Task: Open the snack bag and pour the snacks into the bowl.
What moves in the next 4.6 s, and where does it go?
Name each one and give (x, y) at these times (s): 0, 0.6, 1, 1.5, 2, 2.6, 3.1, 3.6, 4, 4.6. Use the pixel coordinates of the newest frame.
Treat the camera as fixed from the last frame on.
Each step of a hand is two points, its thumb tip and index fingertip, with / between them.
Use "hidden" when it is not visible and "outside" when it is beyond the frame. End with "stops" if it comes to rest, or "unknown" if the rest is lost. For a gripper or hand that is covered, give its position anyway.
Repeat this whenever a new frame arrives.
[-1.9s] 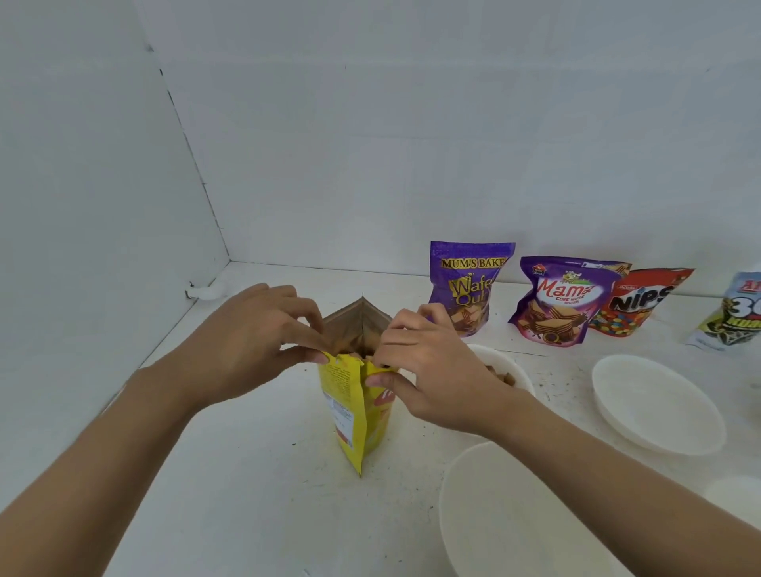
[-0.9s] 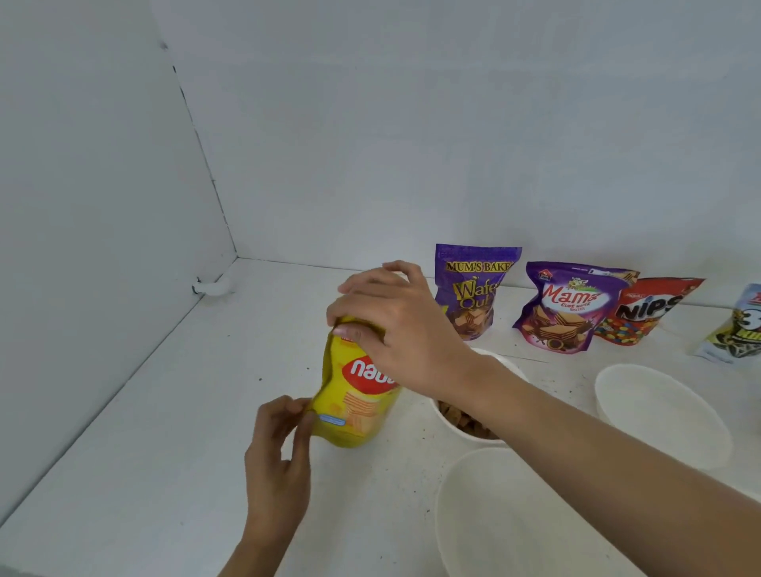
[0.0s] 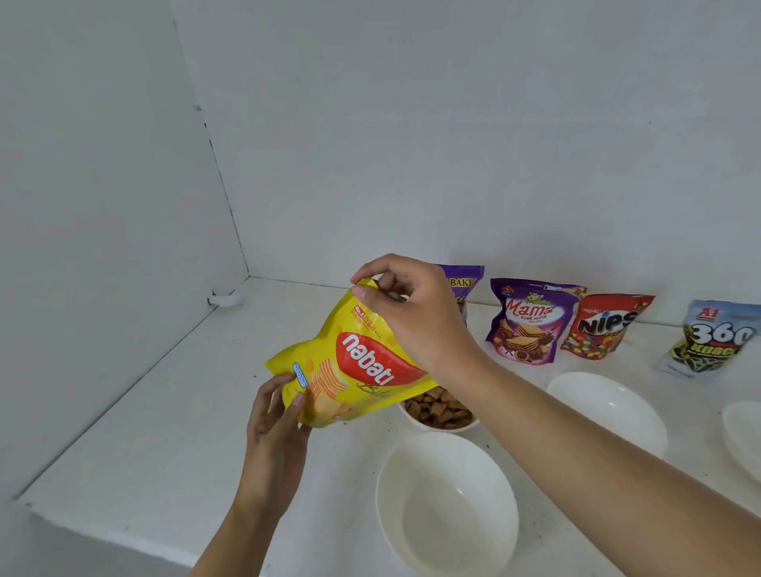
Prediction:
yellow Nabati snack bag: (351, 360) (372, 408) (357, 427) (354, 440) (367, 441) (376, 441) (387, 440) (391, 430) (395, 431) (399, 425)
left hand: (301, 395)/(299, 376) (296, 417)/(297, 388) (281, 418)/(282, 386) (292, 411)/(295, 375) (317, 406)/(319, 368) (339, 393)/(345, 360) (354, 391)/(362, 363) (368, 373)/(373, 350) (371, 377)/(379, 350) (379, 366)/(389, 337)
right hand: (357, 285)/(353, 282) (409, 356)/(406, 335) (415, 387)/(422, 364) (428, 419)/(439, 395) (445, 433)/(459, 411) (455, 444)/(472, 428) (467, 450)/(479, 441) (473, 448)/(488, 439) (475, 451)/(495, 443) (481, 440)/(503, 436)

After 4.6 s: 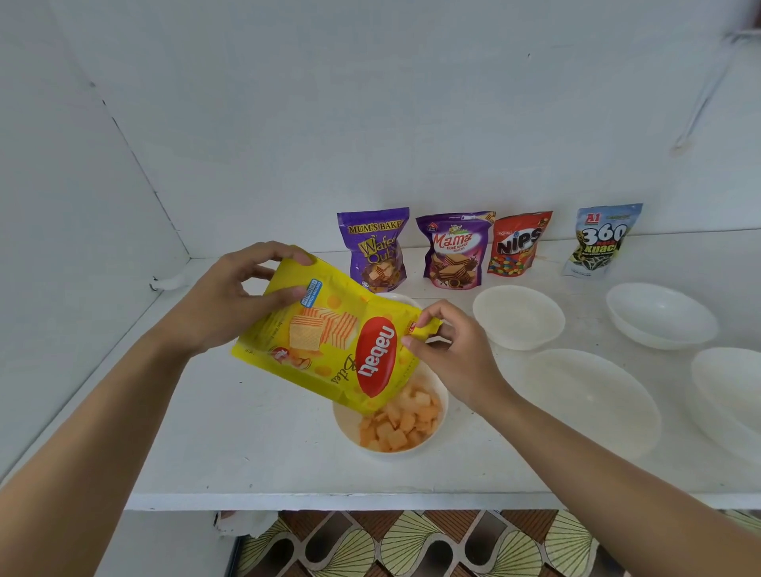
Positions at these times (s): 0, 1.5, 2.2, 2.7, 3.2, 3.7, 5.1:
yellow Nabati snack bag: (332, 334) (342, 323) (352, 317) (353, 316) (362, 312) (358, 307) (321, 335)
left hand: (304, 286)/(310, 263) (335, 260)/(345, 236) (353, 260)/(362, 222) (356, 265)/(365, 220) (360, 282)/(375, 224) (347, 279)/(364, 226) (285, 349)/(249, 287)
right hand: (404, 337)/(420, 330) (415, 341)/(431, 337) (418, 333)/(434, 330) (421, 339)/(437, 331) (423, 339)/(438, 330) (421, 333)/(436, 323) (375, 304)/(373, 303)

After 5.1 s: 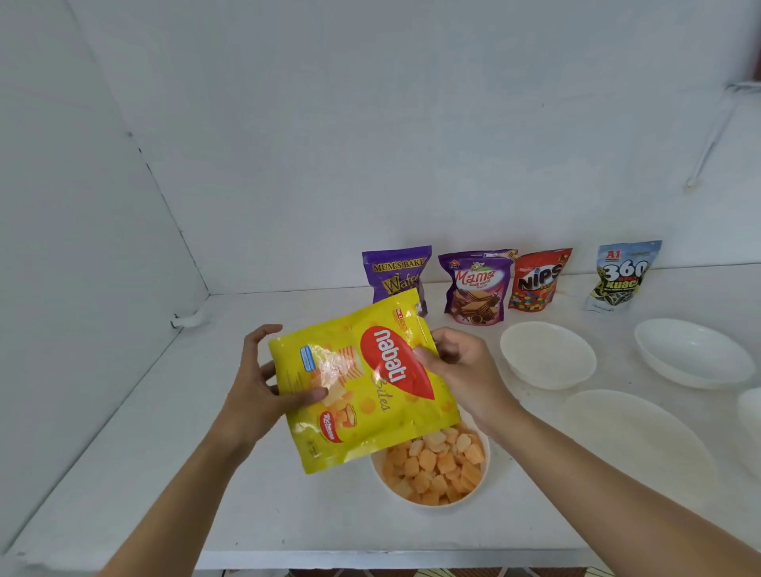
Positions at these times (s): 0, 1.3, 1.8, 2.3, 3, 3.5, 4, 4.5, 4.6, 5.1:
yellow Nabati snack bag: (361, 379) (468, 369) outside outside outside outside outside outside hidden hidden
left hand: (325, 395)/(288, 330) (439, 275)/(443, 263) outside outside outside outside outside outside outside outside
right hand: (415, 347)/(412, 346) (531, 290)/(546, 274) outside outside outside outside outside outside outside outside

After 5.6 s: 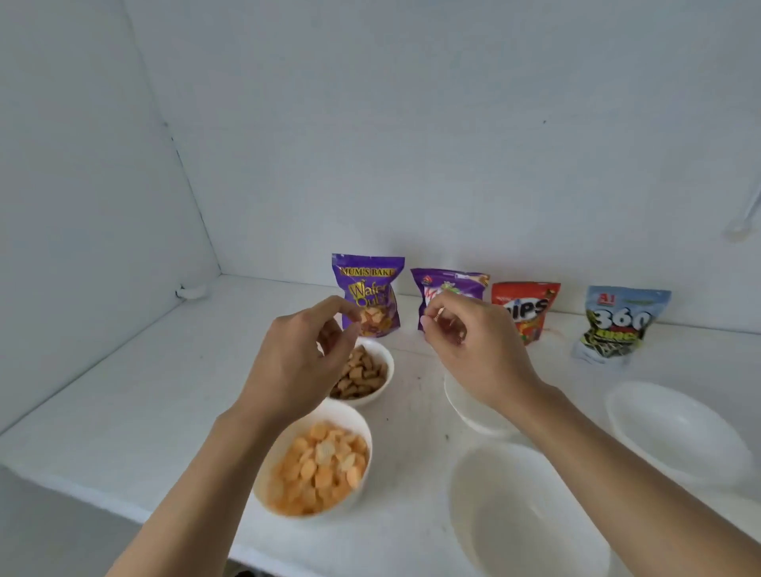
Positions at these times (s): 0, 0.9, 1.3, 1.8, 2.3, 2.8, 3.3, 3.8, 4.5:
purple Mum's Bake wafer bag: (369, 295) (355, 296) (287, 276) (228, 351) (225, 351) (222, 351) (224, 352) (227, 353) (225, 370)
left hand: (356, 326)/(357, 324) (328, 272)/(331, 265) (257, 245)/(265, 236) (190, 316)/(199, 304) (188, 316)/(201, 306) (182, 317)/(193, 309) (197, 315)/(198, 310) (209, 315)/(205, 308) (213, 319)/(218, 339)
right hand: (424, 319)/(430, 325) (372, 271)/(366, 266) (309, 247)/(302, 244) (242, 318)/(236, 312) (235, 317)/(234, 308) (235, 315)/(237, 313) (236, 315)/(234, 313) (228, 314)/(237, 311) (230, 322)/(224, 321)

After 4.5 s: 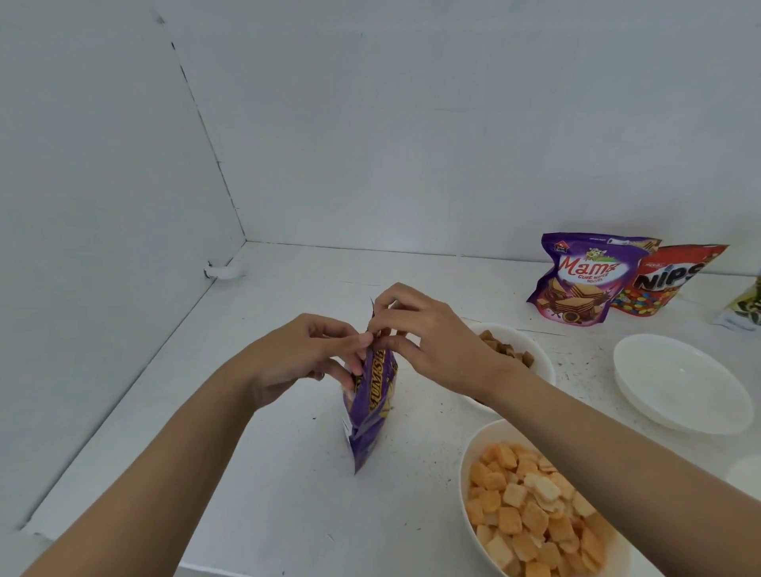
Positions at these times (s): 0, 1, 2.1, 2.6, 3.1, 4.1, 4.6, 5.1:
purple Mum's Bake wafer bag: (370, 396) (374, 403) (387, 373) (392, 375) (399, 374) (378, 374) (380, 385) (409, 335)
left hand: (375, 337)/(368, 360) (360, 367)/(367, 354) (366, 348)/(387, 354) (364, 331)/(365, 340) (378, 361)/(393, 354) (344, 390)/(353, 378) (362, 396)/(367, 386) (375, 348)/(369, 342)
right hand: (381, 334)/(372, 335) (381, 341)/(370, 347) (437, 333)/(408, 339) (427, 340)/(426, 350) (423, 338)/(421, 344) (380, 353)/(371, 341) (350, 358)/(350, 347) (403, 261)/(417, 257)

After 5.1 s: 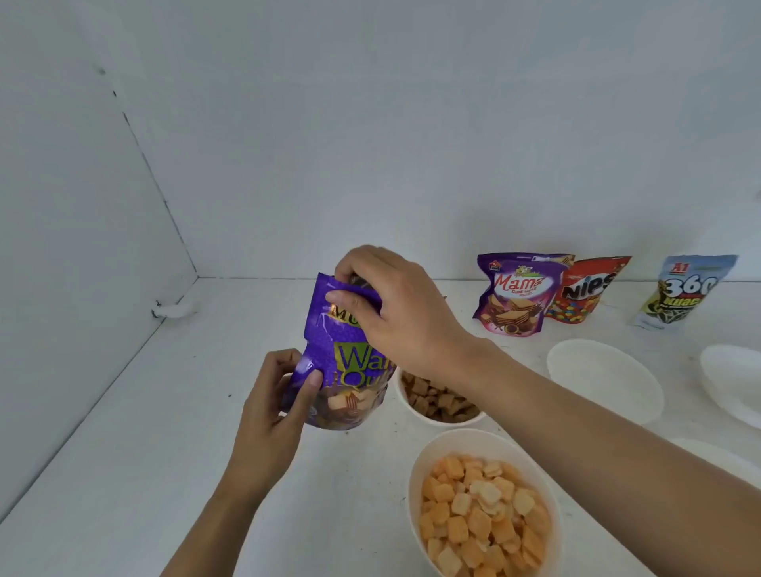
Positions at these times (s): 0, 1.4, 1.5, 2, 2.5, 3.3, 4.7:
purple Mum's Bake wafer bag: (345, 357) (736, 455) (731, 463) (710, 469) (714, 477) (724, 479) outside
left hand: (314, 373)/(311, 367) (635, 447)/(619, 425) (620, 450)/(616, 430) (624, 445)/(614, 421) (654, 438)/(654, 415) (667, 431)/(660, 401) outside
right hand: (331, 289)/(345, 285) outside outside outside outside outside outside

